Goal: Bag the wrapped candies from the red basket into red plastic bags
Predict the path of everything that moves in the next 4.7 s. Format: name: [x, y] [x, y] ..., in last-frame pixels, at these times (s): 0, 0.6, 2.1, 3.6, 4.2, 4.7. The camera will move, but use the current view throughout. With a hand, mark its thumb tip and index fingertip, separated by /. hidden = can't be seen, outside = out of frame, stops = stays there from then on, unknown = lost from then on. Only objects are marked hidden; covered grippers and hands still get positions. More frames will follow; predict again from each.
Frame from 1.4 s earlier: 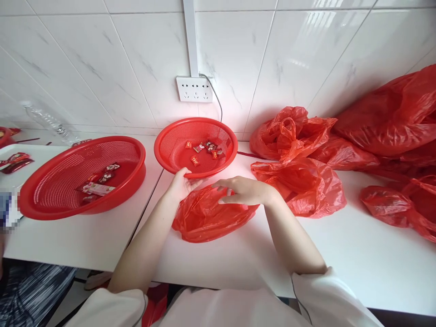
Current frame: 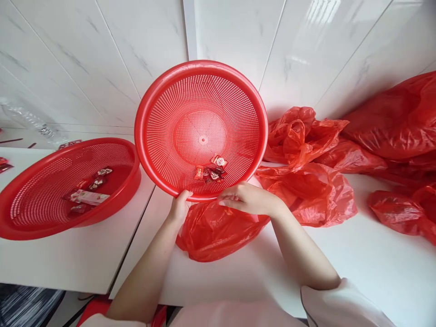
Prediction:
red plastic colander basket: [201, 132] [228, 143] [213, 137] stops
orange-red wrapped candy: [218, 209] [228, 230] stops
small red printed candy: hidden hidden [216, 193] [215, 220] stops
dark red candy packet: hidden hidden hidden [220, 191] [224, 173] [222, 187]
red candy with white round print: [220, 162] [236, 172] [228, 165] stops
left hand: [193, 191]/[198, 187] [206, 200]/[210, 195] [200, 194]/[208, 189] [198, 193]/[205, 192] stops
right hand: [223, 202]/[219, 206] [211, 198]/[208, 187] [214, 203]/[207, 189] [220, 202]/[213, 189] [227, 178]/[223, 172] [226, 192]/[221, 187]

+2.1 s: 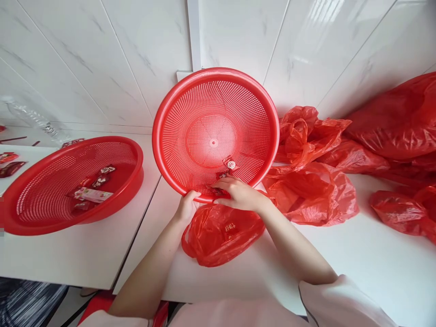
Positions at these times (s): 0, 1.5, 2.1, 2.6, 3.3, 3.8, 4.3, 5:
orange-red wrapped candy: hidden hidden hidden hidden [224, 191] [224, 183] [219, 244] [219, 244]
small red printed candy: [218, 191] [217, 218] [217, 218] [217, 218] hidden hidden hidden hidden
dark red candy packet: hidden [222, 189] [226, 171] [225, 185] [220, 215] stops
dark brown wrapped candy: hidden [220, 174] [217, 175] [218, 174] [219, 174] [218, 172] [219, 173] [219, 190]
right hand: [216, 201]/[209, 187] [222, 200]/[215, 187] [229, 176]/[225, 171] [229, 190]/[223, 185] [224, 195]/[217, 193] [225, 187]/[221, 181] [225, 191]/[221, 194] [222, 187]/[216, 183]

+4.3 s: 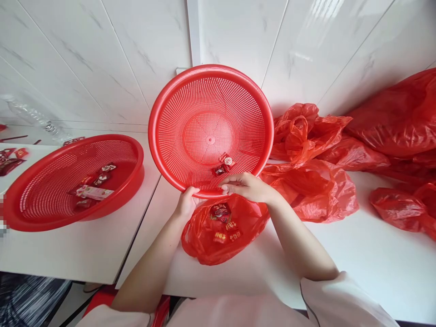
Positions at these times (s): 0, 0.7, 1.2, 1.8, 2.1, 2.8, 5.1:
red plastic colander basket: [211, 132] [214, 133] [215, 134] [224, 135] [205, 134] [216, 97] [67, 184]
red plastic colander basket: [74, 183] [74, 183] [74, 183] [74, 183] [74, 183] [69, 184] [197, 148]
dark brown wrapped candy: [219, 170] [219, 187] [234, 217] [234, 217] [234, 217] [234, 217] hidden
red candy with white round print: [228, 161] [228, 162] [229, 163] [229, 172] [227, 221] stops
long pink-white candy packet: [95, 193] [95, 193] [95, 193] [95, 193] [95, 193] [89, 194] [192, 152]
left hand: [200, 188]/[209, 186] [201, 188]/[207, 184] [201, 189]/[208, 188] [204, 190]/[209, 189] [198, 186]/[203, 186] [156, 174]/[134, 171] [186, 208]/[163, 218]
right hand: [225, 188]/[221, 191] [222, 184]/[216, 180] [232, 170]/[230, 169] [230, 180]/[228, 174] [236, 199]/[224, 196] [254, 162]/[267, 153] [203, 226]/[185, 214]

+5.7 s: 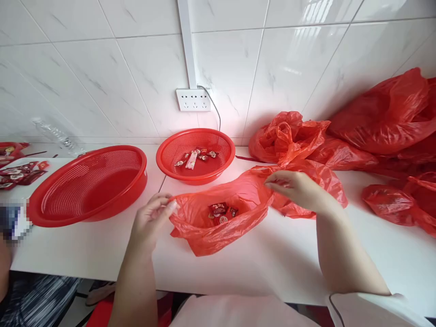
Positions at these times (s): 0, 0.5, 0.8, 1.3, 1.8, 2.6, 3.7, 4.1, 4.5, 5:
red plastic bag: [219, 216] [234, 192] [228, 191] [216, 193] [227, 187] [237, 183] [435, 190] outside outside outside
left hand: [177, 204]/[177, 208] [238, 196]/[238, 163] [231, 171]/[222, 189] [229, 174]/[231, 179] [219, 174]/[226, 173] [186, 185]/[162, 191] [202, 187]/[201, 185] [204, 187]/[203, 187] [208, 187]/[205, 189] [215, 188]/[210, 189]
right hand: [269, 185]/[266, 188] [248, 181]/[245, 174] [236, 179]/[229, 166] [245, 197]/[243, 194] [233, 168]/[225, 162] [332, 127]/[301, 143] unknown

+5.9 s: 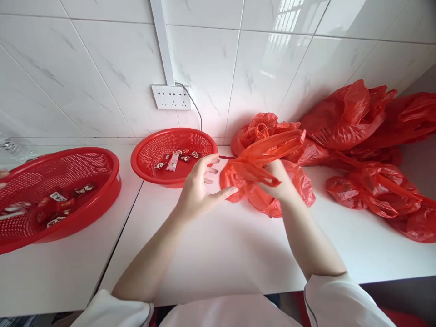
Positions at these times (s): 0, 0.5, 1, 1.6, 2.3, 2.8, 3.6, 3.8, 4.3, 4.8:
red plastic bag: [255, 165] [207, 177] [228, 192] [232, 180] [222, 187] [208, 206] [204, 216] stops
left hand: [229, 184]/[220, 162] [162, 183]/[159, 175] [224, 194]/[229, 194] [199, 208]/[198, 195] [214, 196]/[217, 197] [201, 201]/[198, 208] [202, 220]/[202, 223] [206, 227]/[206, 214] [196, 221]/[200, 203] [176, 178]/[182, 180]
right hand: [247, 170]/[246, 169] [249, 163]/[246, 169] [234, 179]/[245, 188] [267, 161]/[268, 169] [219, 191]/[220, 188] [223, 200]/[228, 204] [212, 230]/[203, 248] [221, 214]/[213, 222] [228, 217]/[215, 206] [199, 207]/[188, 196]

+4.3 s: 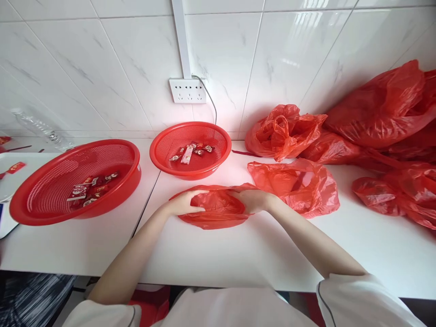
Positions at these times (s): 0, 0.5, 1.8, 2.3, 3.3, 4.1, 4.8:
red plastic colander basket: [190, 150] [190, 149] [199, 128] [193, 126] [210, 128] [226, 129] [191, 126]
dark red wrapped candy: hidden hidden [233, 158] [221, 199] stops
dark red wrapped candy: hidden hidden hidden hidden [219, 167] [216, 207] [216, 207]
long pink-white candy packet: [187, 154] [187, 154] [201, 169] [200, 169] [212, 154] [221, 155] [216, 191]
left hand: [207, 211]/[212, 194] [189, 169]/[196, 171] [196, 181]/[194, 170] [195, 180]/[194, 172] [201, 184]/[200, 179] [208, 189]/[209, 189] [192, 180]/[191, 175]
right hand: [240, 210]/[227, 198] [211, 197]/[201, 186] [231, 165]/[228, 154] [221, 182]/[214, 187] [219, 166]/[217, 167] [218, 170]/[212, 165] [227, 192]/[222, 194]

